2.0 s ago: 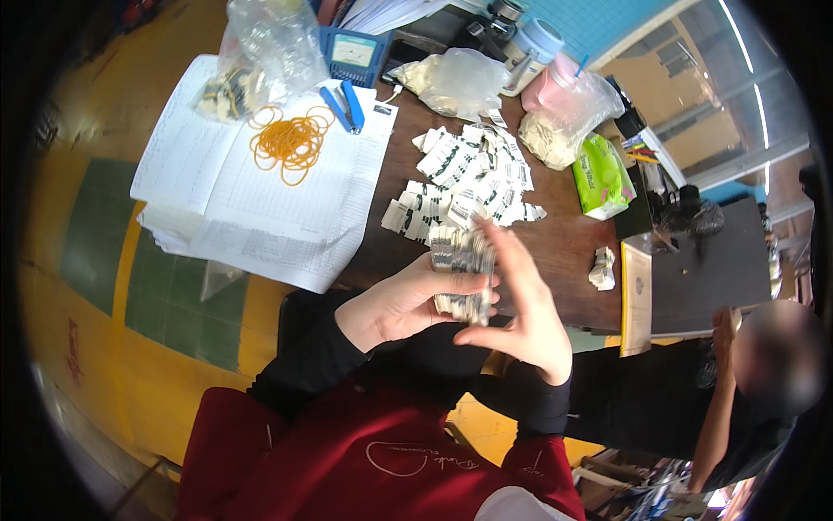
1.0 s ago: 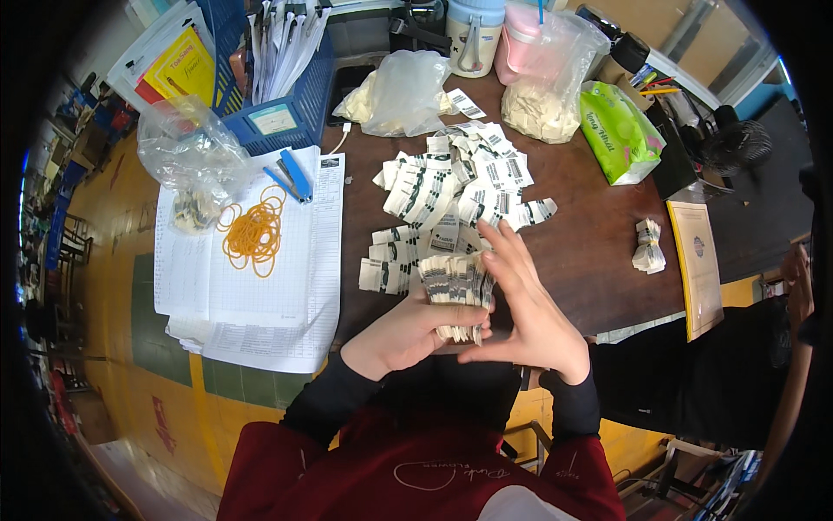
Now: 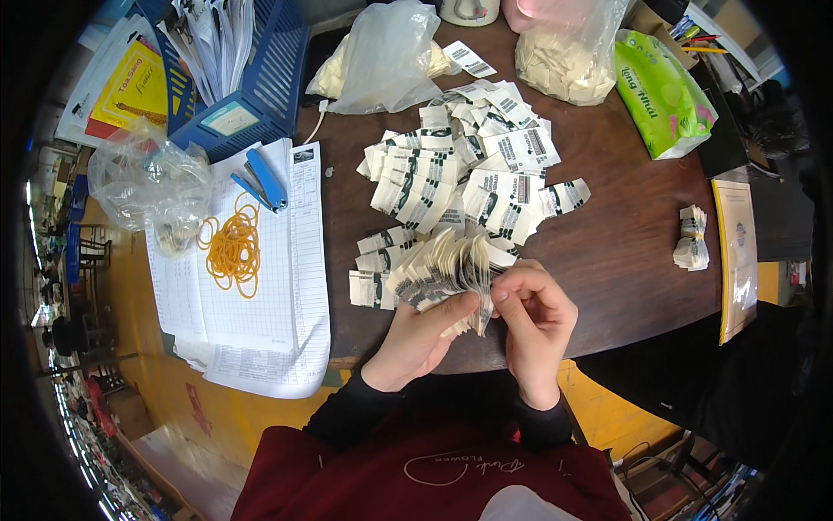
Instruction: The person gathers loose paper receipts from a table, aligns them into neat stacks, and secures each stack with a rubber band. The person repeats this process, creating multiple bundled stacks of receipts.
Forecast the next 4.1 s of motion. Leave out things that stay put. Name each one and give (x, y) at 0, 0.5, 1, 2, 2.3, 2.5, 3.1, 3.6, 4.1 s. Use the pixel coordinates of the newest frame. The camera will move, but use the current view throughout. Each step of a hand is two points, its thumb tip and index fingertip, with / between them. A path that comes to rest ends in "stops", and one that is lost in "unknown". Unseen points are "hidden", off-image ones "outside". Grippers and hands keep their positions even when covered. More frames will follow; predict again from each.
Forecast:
thick stack of paper receipts: (446, 274) (453, 275) (453, 276) (473, 286) (475, 286) (476, 288) (477, 286) (478, 287) (483, 289)
left hand: (470, 295)/(469, 254) (471, 300)/(472, 259) (474, 303)/(471, 260) (491, 319)/(483, 267) (492, 322)/(483, 265) (493, 323)/(487, 269) (479, 316)/(489, 273) stops
right hand: (492, 296)/(501, 277) (495, 295)/(496, 273) (494, 299)/(497, 278) (495, 310)/(504, 287) (500, 306)/(503, 291) (502, 301)/(514, 289) (503, 303)/(505, 286) (508, 305)/(506, 287) (513, 301)/(516, 283)

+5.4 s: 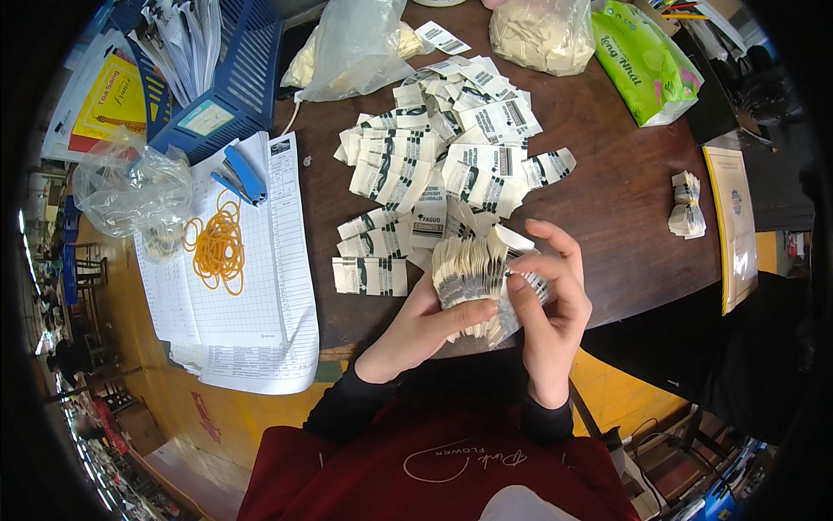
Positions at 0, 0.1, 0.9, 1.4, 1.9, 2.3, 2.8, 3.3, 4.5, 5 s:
thick stack of paper receipts: (479, 276) (479, 277) (481, 278) (485, 283) (453, 275) (447, 274) (444, 270) (443, 270) (463, 276) (460, 272)
small stack of paper receipts: hidden hidden hidden (525, 271) (623, 264) (637, 250) (646, 240) stops
left hand: (487, 305)/(484, 250) (488, 307)/(483, 251) (490, 308)/(482, 251) (497, 314)/(486, 257) (487, 302)/(490, 262) (480, 306)/(481, 257) (475, 303)/(479, 255) (462, 289)/(482, 261) (474, 304)/(477, 253) (465, 303)/(465, 244)
right hand: (506, 283)/(511, 266) (501, 287)/(507, 268) (503, 287)/(508, 267) (509, 285)/(528, 256) (620, 263)/(656, 205) (623, 252)/(612, 216) (645, 227)/(658, 195) (556, 285)/(574, 265) (485, 296)/(511, 256) (496, 290)/(513, 266)

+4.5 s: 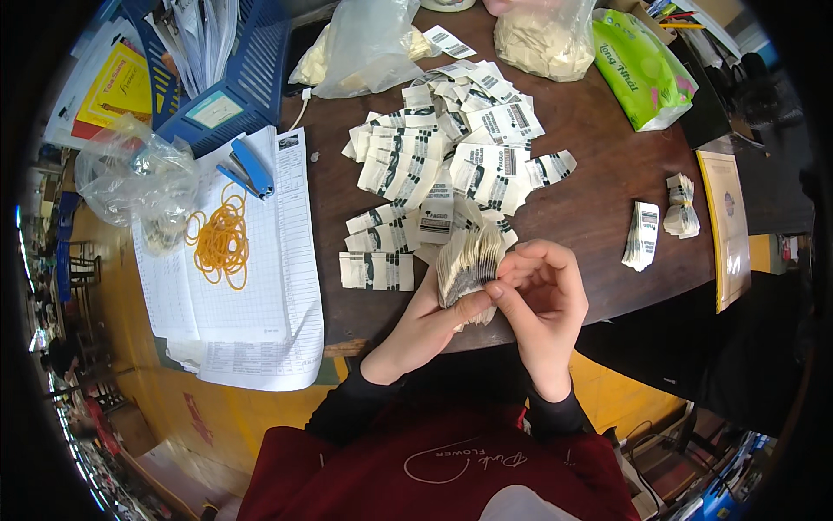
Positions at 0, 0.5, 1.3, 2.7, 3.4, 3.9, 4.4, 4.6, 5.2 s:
right hand: (491, 285)/(516, 246) (501, 279)/(519, 255) (505, 275)/(521, 246) (493, 283)/(501, 265) (503, 278)/(531, 245) (515, 273)/(539, 230) (498, 276)/(541, 232) (486, 275)/(497, 251) (503, 270)/(511, 257)

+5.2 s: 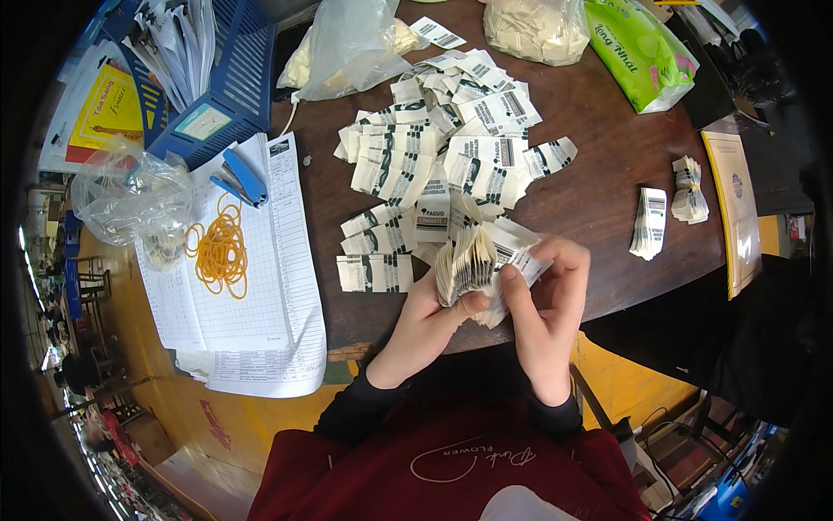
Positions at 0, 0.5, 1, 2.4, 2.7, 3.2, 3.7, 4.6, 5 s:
thick stack of paper receipts: (479, 266) (481, 268) (485, 271) (488, 270) (491, 277) (449, 275) (449, 262) (469, 261) (462, 262)
small stack of paper receipts: hidden hidden hidden hidden hidden (573, 263) (682, 267) (680, 253) (680, 253)
left hand: (481, 296)/(482, 257) (483, 297)/(482, 260) (486, 306)/(482, 260) (487, 313)/(488, 272) (502, 312)/(490, 247) (477, 286)/(492, 244) (446, 285)/(475, 249) (471, 287)/(476, 242) (465, 294)/(466, 234)
right hand: (505, 272)/(513, 258) (501, 273)/(511, 254) (503, 275)/(506, 260) (480, 296)/(495, 269) (502, 288)/(506, 260) (578, 275)/(593, 227) (685, 277)/(707, 239) (506, 301)/(538, 277) (483, 288)/(527, 255)

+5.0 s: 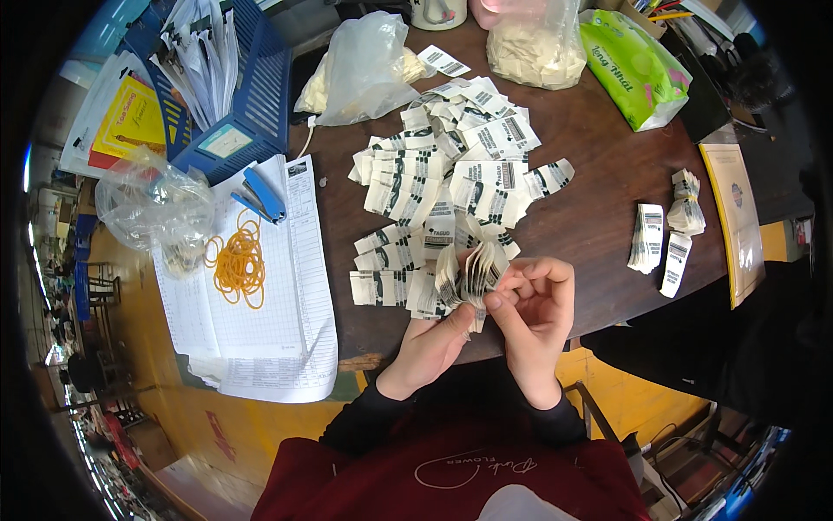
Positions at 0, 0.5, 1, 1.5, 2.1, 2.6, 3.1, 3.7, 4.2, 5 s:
thick stack of paper receipts: (466, 277) (463, 281) (468, 279) (476, 283) (480, 287) (480, 286) (477, 284) (471, 281) (674, 263) (662, 245)
left hand: (469, 307)/(471, 252) (469, 309)/(468, 248) (476, 310)/(477, 257) (476, 314)/(482, 261) (482, 325)/(487, 266) (484, 315)/(485, 258) (476, 318)/(482, 264) (452, 294)/(460, 257) (441, 270)/(423, 225) (398, 280)/(351, 205)
right hand: (486, 301)/(526, 270) (488, 295)/(493, 280) (492, 291)/(500, 276) (484, 303)/(494, 282) (489, 305)/(498, 288) (502, 297)/(502, 285) (484, 304)/(497, 282) (491, 304)/(498, 284) (680, 267)/(700, 240) (658, 262)/(679, 238)

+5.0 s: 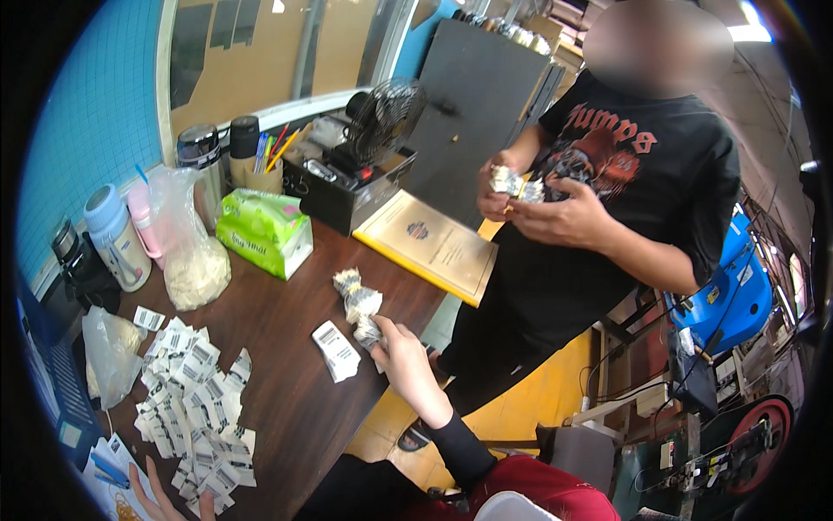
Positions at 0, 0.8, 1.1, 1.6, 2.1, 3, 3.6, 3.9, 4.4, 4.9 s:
thick stack of paper receipts: (368, 335) (296, 445) (277, 439) (277, 437) (279, 436) (303, 434) (295, 464) (252, 499) hidden outside
small stack of paper receipts: (336, 352) (336, 352) (336, 352) (322, 369) (315, 376) hidden hidden hidden hidden hidden
orange rubber band: hidden hidden hidden hidden hidden hidden hidden hidden outside (139, 484)
left hand: (205, 492)/(147, 458) (313, 459)/(305, 412) (280, 435)/(291, 414) (278, 429)/(287, 419) (279, 429)/(287, 419) (271, 431)/(303, 413) (265, 465)/(304, 435) (244, 517)/(251, 474) unknown
right hand: (376, 348)/(377, 318) (308, 458)/(293, 392) (312, 434)/(298, 388) (327, 374)/(331, 354) (323, 387)/(329, 367) (318, 436)/(315, 434) (311, 481)/(313, 484) (272, 491)/(266, 508) outside (135, 468)/(135, 469)

